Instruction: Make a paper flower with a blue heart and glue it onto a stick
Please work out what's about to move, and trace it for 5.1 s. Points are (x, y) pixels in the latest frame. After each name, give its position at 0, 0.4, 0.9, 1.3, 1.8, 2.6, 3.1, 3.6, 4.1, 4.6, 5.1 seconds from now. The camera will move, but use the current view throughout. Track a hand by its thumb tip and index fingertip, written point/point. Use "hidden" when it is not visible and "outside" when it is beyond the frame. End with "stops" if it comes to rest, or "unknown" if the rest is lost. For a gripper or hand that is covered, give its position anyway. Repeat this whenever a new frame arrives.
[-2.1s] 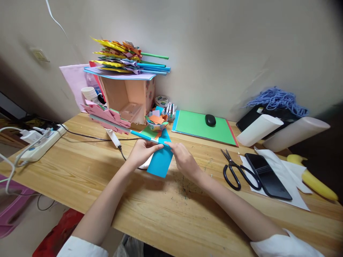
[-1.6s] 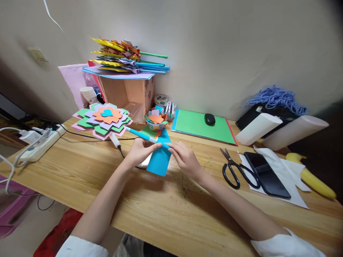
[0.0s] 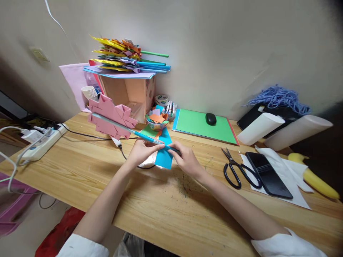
layered paper flower with blue heart on a stick: (113, 119) (109, 119) (111, 118) (109, 117) (122, 113) (130, 106) (142, 103) (158, 101) (171, 95) (170, 95) (174, 97)
blue paper sheet: (165, 156) (165, 156) (166, 153) (163, 154) (164, 152) (166, 153) (166, 156) (169, 147) (166, 152) (164, 147) (166, 145)
left hand: (165, 147)/(164, 142) (164, 148)/(163, 142) (165, 148)/(164, 141) (163, 146)/(161, 143) (165, 146)/(163, 142) (167, 149)/(164, 141) (169, 147)/(165, 138) (165, 141)/(168, 141) (169, 143)/(173, 149) (168, 143)/(167, 149) (169, 145)/(168, 152)
right hand: (170, 151)/(166, 150) (170, 149)/(163, 150) (168, 151)/(168, 149) (168, 151)/(163, 152) (166, 152)/(165, 152) (165, 153)/(164, 154) (165, 153)/(161, 160) (168, 149)/(167, 154) (163, 155)/(162, 165) (169, 151)/(166, 141) (170, 151)/(166, 145)

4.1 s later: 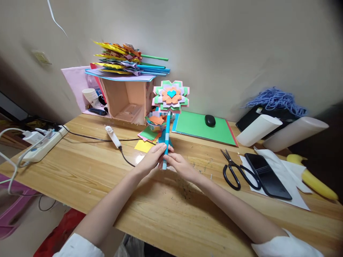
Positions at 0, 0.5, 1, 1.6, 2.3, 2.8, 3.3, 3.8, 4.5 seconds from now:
layered paper flower with blue heart on a stick: (171, 98) (170, 98) (174, 99) (192, 96) (208, 109) (210, 111) (210, 112) (210, 116) (201, 113)
blue paper sheet: (166, 153) (164, 148) (166, 146) (171, 146) (173, 154) (174, 151) (171, 153) (173, 151) (169, 160)
left hand: (169, 145)/(173, 150) (167, 144)/(167, 150) (169, 147)/(168, 153) (171, 148)/(174, 155) (173, 148)/(180, 155) (173, 151)/(176, 157) (171, 147)/(174, 153) (172, 149)/(175, 153) (175, 154)/(177, 157)
right hand: (163, 156)/(162, 166) (169, 152)/(166, 142) (170, 152)/(166, 146) (176, 141)/(176, 137) (180, 138)/(178, 143) (178, 139)/(178, 143) (177, 139)/(177, 143) (177, 138)/(177, 143) (175, 141)/(177, 145)

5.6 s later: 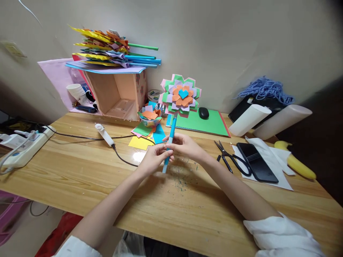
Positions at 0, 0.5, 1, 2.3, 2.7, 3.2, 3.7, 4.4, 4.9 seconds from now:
layered paper flower with blue heart on a stick: (180, 97) (190, 93) (161, 79) (50, 100) (39, 109) (69, 105) stops
blue paper sheet: (167, 158) (170, 152) (143, 149) (69, 169) (58, 167) (77, 163) stops
white hot glue gun: (105, 134) (105, 134) (105, 134) (105, 137) (119, 132) (110, 144) (107, 143) stops
left hand: (174, 151)/(174, 152) (173, 153)/(177, 156) (144, 154)/(149, 161) (69, 175)/(82, 176) (56, 173)/(72, 173) (76, 166)/(89, 167) stops
right hand: (166, 146)/(163, 142) (171, 138)/(169, 136) (143, 136)/(140, 138) (100, 145)/(108, 137) (111, 142)/(115, 144) (103, 152)/(111, 160) (101, 152)/(109, 160) stops

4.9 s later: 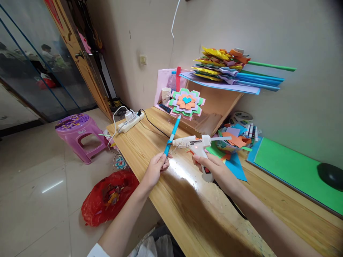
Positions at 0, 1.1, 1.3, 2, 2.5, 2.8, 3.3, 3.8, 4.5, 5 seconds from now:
layered paper flower with blue heart on a stick: (186, 104) (168, 108) (170, 102) (213, 98) (216, 100) (218, 101) (218, 105) (220, 106) (212, 105) (211, 105)
blue paper sheet: (167, 150) (157, 148) (158, 149) (188, 160) (193, 162) (193, 162) (195, 159) (191, 171) (189, 179) (191, 180)
white hot glue gun: (197, 147) (199, 138) (184, 135) (191, 137) stops
left hand: (169, 153)/(171, 159) (159, 152)/(160, 157) (160, 154)/(161, 158) (190, 168)/(192, 171) (194, 172)/(197, 165) (195, 171)/(198, 159) (193, 176)/(196, 157) (183, 166)/(186, 165) (192, 160)/(196, 163) (197, 171)/(195, 165)
right hand: (194, 155)/(196, 165) (194, 143)/(192, 146) (182, 138)/(181, 139) (193, 141)/(189, 146) (194, 146)/(194, 149) (194, 145)/(196, 149) (194, 145)/(197, 150) (194, 147)/(196, 151) (190, 154)/(195, 157) (192, 153)/(196, 156)

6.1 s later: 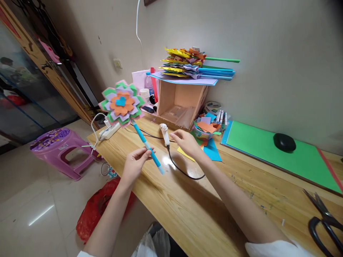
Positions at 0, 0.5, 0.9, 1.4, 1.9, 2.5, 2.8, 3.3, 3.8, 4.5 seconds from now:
layered paper flower with blue heart on a stick: (122, 105) (67, 125) (67, 140) (66, 141) (63, 142) (57, 143) (59, 143) (64, 143) (56, 143) (17, 135)
blue paper sheet: (155, 160) (145, 148) (145, 146) (145, 146) (145, 146) (145, 146) (145, 146) (147, 147) (146, 146) (129, 145)
white hot glue gun: (165, 134) (171, 126) (174, 146) (174, 147) (176, 147) (177, 146) (176, 146) (177, 147) (178, 146) (164, 128)
left hand: (154, 150)/(154, 149) (136, 145)/(138, 143) (141, 147)/(143, 144) (141, 146)/(143, 144) (140, 146)/(142, 142) (137, 147)/(138, 142) (137, 147)/(139, 142) (143, 148)/(145, 145) (138, 146)/(139, 142) (120, 145)/(122, 142)
right hand: (169, 134)/(169, 137) (169, 133)/(167, 133) (175, 156)/(173, 162) (175, 156)/(175, 163) (176, 157)/(178, 164) (178, 156)/(182, 165) (177, 156)/(183, 165) (177, 157)/(183, 165) (177, 155)/(183, 164) (162, 133)/(163, 136)

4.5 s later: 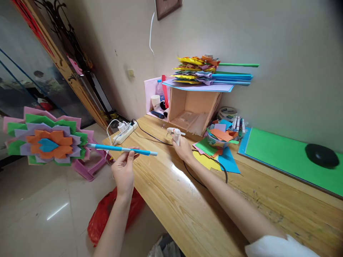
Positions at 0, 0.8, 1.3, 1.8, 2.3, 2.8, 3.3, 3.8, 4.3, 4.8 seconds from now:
layered paper flower with blue heart on a stick: (51, 141) (157, 79) (174, 86) (169, 93) (168, 94) (170, 95) (166, 100) (195, 80) (198, 81) (223, 70)
blue paper sheet: (142, 152) (215, 147) (226, 148) (221, 148) (219, 148) (219, 149) (221, 150) (215, 146) (215, 146) (217, 143)
white hot glue gun: (176, 136) (185, 138) stops
left hand: (134, 152)/(135, 148) (208, 137)/(209, 134) (222, 140)/(223, 138) (218, 143)/(217, 140) (217, 142)/(216, 140) (214, 140)/(213, 140) (215, 141)/(209, 135) (218, 143)/(216, 137) (214, 139)/(220, 139) (222, 145)/(223, 139)
right hand: (174, 140)/(175, 143) (214, 155)/(211, 146) (223, 149)/(222, 149) (218, 150)/(218, 149) (220, 152)/(215, 150) (222, 155)/(214, 152) (222, 152)/(216, 151) (217, 156)/(211, 155) stops

